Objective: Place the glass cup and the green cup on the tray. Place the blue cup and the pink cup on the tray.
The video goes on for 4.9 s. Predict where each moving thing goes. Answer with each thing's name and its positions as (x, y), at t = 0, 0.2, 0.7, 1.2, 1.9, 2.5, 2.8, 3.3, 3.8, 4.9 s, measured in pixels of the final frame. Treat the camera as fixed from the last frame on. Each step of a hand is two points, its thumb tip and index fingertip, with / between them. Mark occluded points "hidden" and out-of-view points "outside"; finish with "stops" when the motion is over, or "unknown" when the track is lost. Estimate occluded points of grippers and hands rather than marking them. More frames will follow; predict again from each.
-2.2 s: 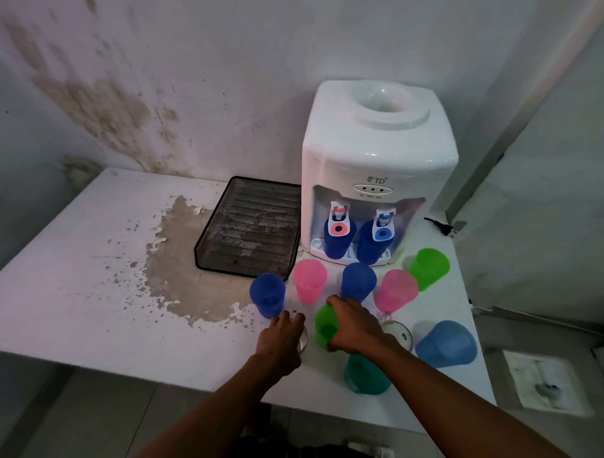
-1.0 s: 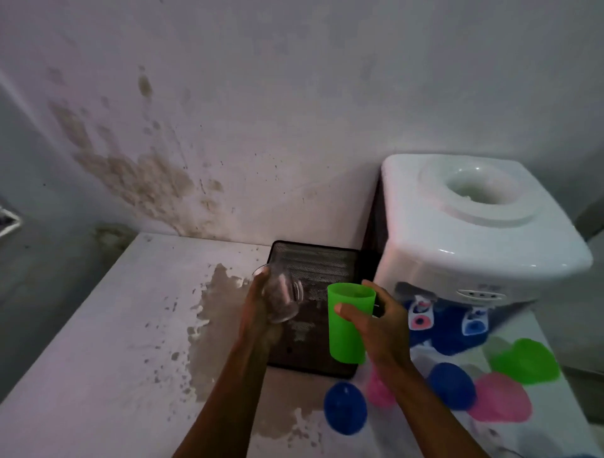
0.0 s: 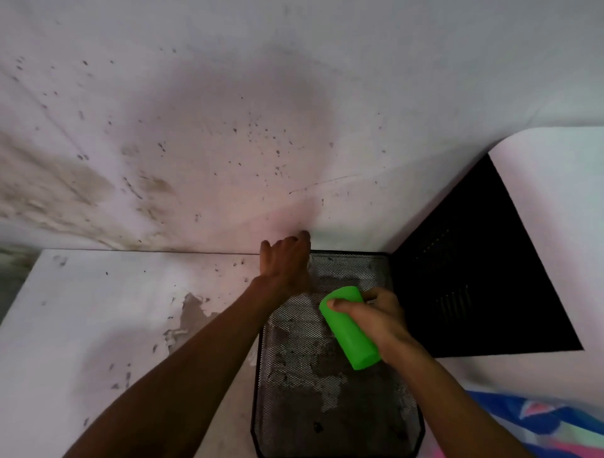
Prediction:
small clear glass mug: (304, 265) (307, 267) (303, 270) (296, 270) (292, 267) stops
green plastic cup: (350, 328) (348, 328) (346, 317) (324, 325) (293, 309) stops
dark blue plastic cup: outside outside outside outside outside outside outside outside outside (296, 362)
pink plastic cup: hidden hidden hidden hidden hidden hidden hidden hidden outside (400, 442)
left hand: (313, 274)/(303, 242) (303, 287)/(303, 252) (307, 290)/(302, 251) (295, 294)/(297, 248) (277, 328)/(279, 294) (284, 334)/(275, 295) (283, 336)/(265, 295) outside outside (292, 352)/(308, 356)
right hand: (326, 303)/(350, 303) (326, 309)/(344, 301) (339, 291)/(348, 296) (314, 315)/(331, 317) (277, 325)/(301, 282) (273, 332)/(301, 298) (299, 356)/(326, 300) outside outside/(505, 450) (394, 419)/(393, 402)

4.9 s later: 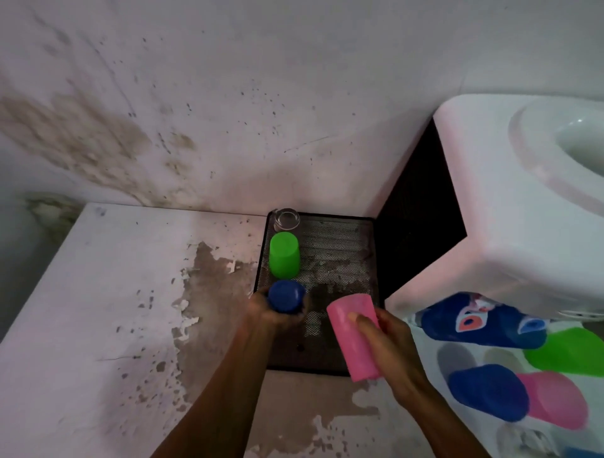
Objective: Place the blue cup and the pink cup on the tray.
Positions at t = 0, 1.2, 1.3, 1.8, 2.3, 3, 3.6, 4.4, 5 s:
pink plastic cup: (357, 336) (298, 338) (292, 328) (275, 328) stops
dark blue plastic cup: (489, 392) (489, 392) (489, 392) (489, 392) (489, 392) (489, 392) (467, 387) (351, 301) (330, 231)
pink plastic cup: (553, 399) (553, 399) (553, 399) (553, 399) (553, 399) (553, 399) (526, 385) (434, 404) (384, 338)
left hand: (282, 283)/(295, 290) (312, 362)/(294, 322) (302, 352)/(282, 320) (294, 347)/(259, 318) (340, 367)/(307, 342) (521, 429)/(489, 349) (514, 440)/(472, 360) (341, 273)/(359, 288) (319, 219)/(336, 220)
right hand: (351, 315)/(353, 305) (280, 343)/(305, 302) (273, 340)/(301, 301) (319, 346)/(330, 329) (407, 385)/(413, 366) outside/(603, 446) (525, 407)/(573, 386) (458, 447)/(445, 366) (378, 326)/(398, 282)

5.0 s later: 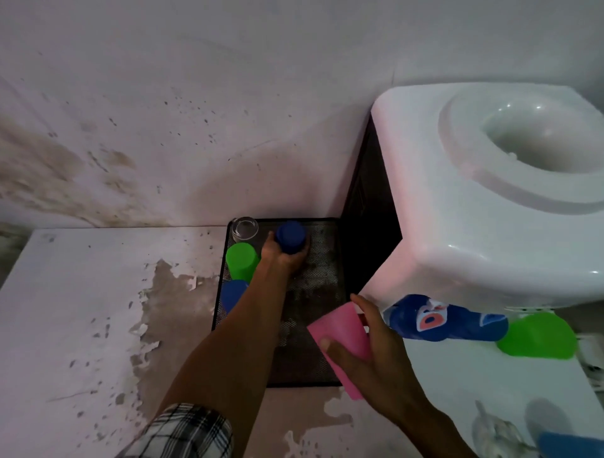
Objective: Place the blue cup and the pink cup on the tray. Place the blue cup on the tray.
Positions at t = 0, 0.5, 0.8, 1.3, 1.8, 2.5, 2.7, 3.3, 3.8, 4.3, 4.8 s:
pink plastic cup: (343, 348) (330, 326) (318, 310) (308, 248) (311, 237) (309, 235) (308, 233) (319, 236) stops
dark blue plastic cup: (418, 319) (418, 319) (418, 319) (418, 319) (418, 319) (418, 319) (418, 319) (418, 319) (418, 319) (421, 325) (404, 368)
dark blue plastic cup: (477, 325) (477, 325) (477, 325) (477, 325) (477, 325) (477, 325) (477, 325) (477, 325) (477, 325) (486, 323) (482, 359)
left hand: (278, 226)/(296, 225) (272, 233)/(290, 235) (293, 243)/(302, 250) (282, 238)/(278, 215) (283, 238)/(289, 206) (284, 247)/(287, 204) (284, 248)/(289, 194) (322, 332)/(324, 319) (444, 359)/(403, 309) (449, 343)/(409, 309) (433, 372)/(393, 338)
right hand: (323, 340)/(352, 288) (315, 306)/(338, 281) (302, 311)/(329, 288) (305, 245)/(316, 225) (306, 236)/(313, 214) (307, 235)/(307, 209) (302, 236)/(307, 203) (356, 367)/(364, 341) (465, 362)/(514, 339) (460, 336)/(490, 308) (465, 361)/(477, 343)

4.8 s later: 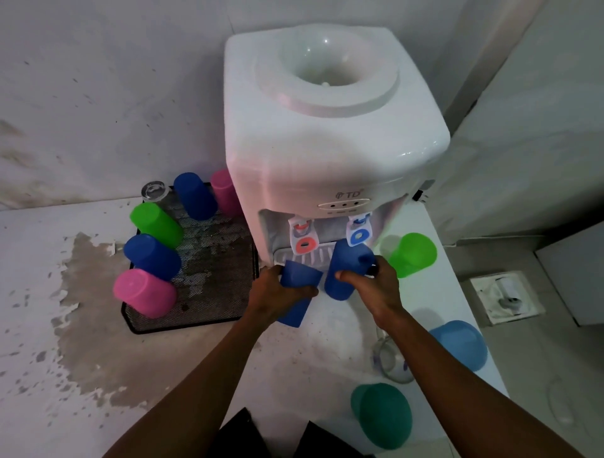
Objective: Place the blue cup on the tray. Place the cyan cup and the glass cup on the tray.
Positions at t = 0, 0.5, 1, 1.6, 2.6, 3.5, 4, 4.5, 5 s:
dark blue plastic cup: (298, 293) (209, 283) (190, 211) (197, 222) (192, 216) stops
dark blue plastic cup: (347, 269) (295, 305) (225, 277) (215, 273) (194, 248) stops
teal plastic cup: (381, 415) (381, 415) (381, 415) (381, 415) (381, 415) (381, 415) (381, 415) (356, 377) (262, 320)
glass mug with blue pattern: (393, 359) (393, 359) (393, 359) (393, 359) (393, 359) (393, 359) (393, 359) (388, 351) (379, 346)
left hand: (315, 289)/(289, 269) (213, 284)/(197, 275) (197, 230)/(181, 201) (200, 225)/(186, 198) (130, 217)/(121, 202) (303, 281)/(312, 268) outside/(407, 361) (362, 405)/(365, 340) (257, 292)/(248, 282)
right hand: (338, 275)/(354, 262) (286, 299)/(296, 288) (219, 289)/(241, 267) (202, 282)/(226, 257) (166, 267)/(192, 226) (317, 312)/(323, 290) (421, 361)/(407, 327) (390, 378)/(393, 320) (370, 370)/(387, 339)

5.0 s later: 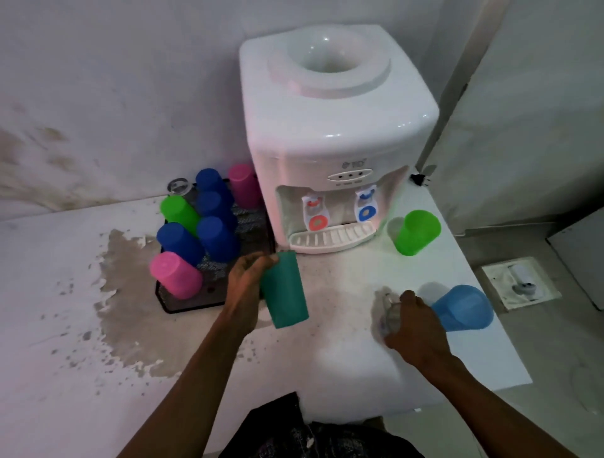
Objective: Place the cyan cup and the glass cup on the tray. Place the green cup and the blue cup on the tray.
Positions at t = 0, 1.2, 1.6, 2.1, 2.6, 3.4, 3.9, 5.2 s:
teal plastic cup: (284, 289) (218, 265) (220, 270) stops
glass mug with blue pattern: (393, 317) (276, 282) (271, 269) (259, 247) (241, 190) hidden hidden hidden
tall light blue cup: (462, 309) (462, 309) (462, 309) (462, 309) (462, 309) (462, 309) (462, 309) (450, 308)
left hand: (279, 260)/(270, 256) (205, 260)/(224, 271) (234, 262)/(249, 280) (255, 236)/(244, 241) (247, 194)/(232, 182) (253, 217)/(246, 200) (254, 217)/(247, 201) (427, 252)/(420, 202)
right hand: (385, 335)/(400, 307) (258, 293)/(281, 257) (262, 272)/(281, 254) (256, 250)/(269, 247) (300, 285)/(311, 280) (321, 284)/(325, 278) (327, 288)/(330, 281) (444, 313)/(479, 283)

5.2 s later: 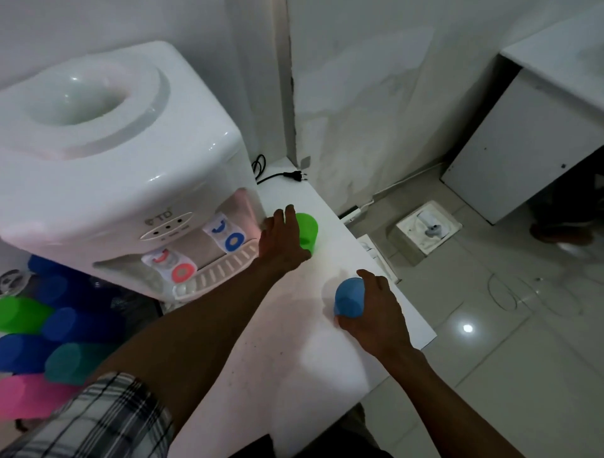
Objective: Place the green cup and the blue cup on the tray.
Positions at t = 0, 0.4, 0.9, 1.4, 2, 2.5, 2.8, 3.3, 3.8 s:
green plastic cup: (305, 232) (301, 232) (210, 315) (85, 322) (117, 315) (129, 312) (121, 311) (110, 314) (110, 314)
tall light blue cup: (350, 297) (354, 301) (285, 323) (209, 350) (212, 353) (199, 359) (189, 353) (130, 344) (124, 349)
left hand: (311, 253)/(289, 206) (311, 250)/(287, 215) (227, 335)/(185, 293) (64, 306)/(78, 314) (109, 323)/(96, 298) (122, 319)/(105, 286) (121, 319)/(94, 284) (1, 346)/outside outside
right hand: (334, 315)/(358, 270) (340, 320)/(365, 277) (263, 322)/(279, 276) (178, 322)/(207, 297) (174, 333)/(199, 332) (148, 368)/(191, 344) (152, 353)/(179, 347) (107, 372)/(127, 328) (107, 373)/(112, 319)

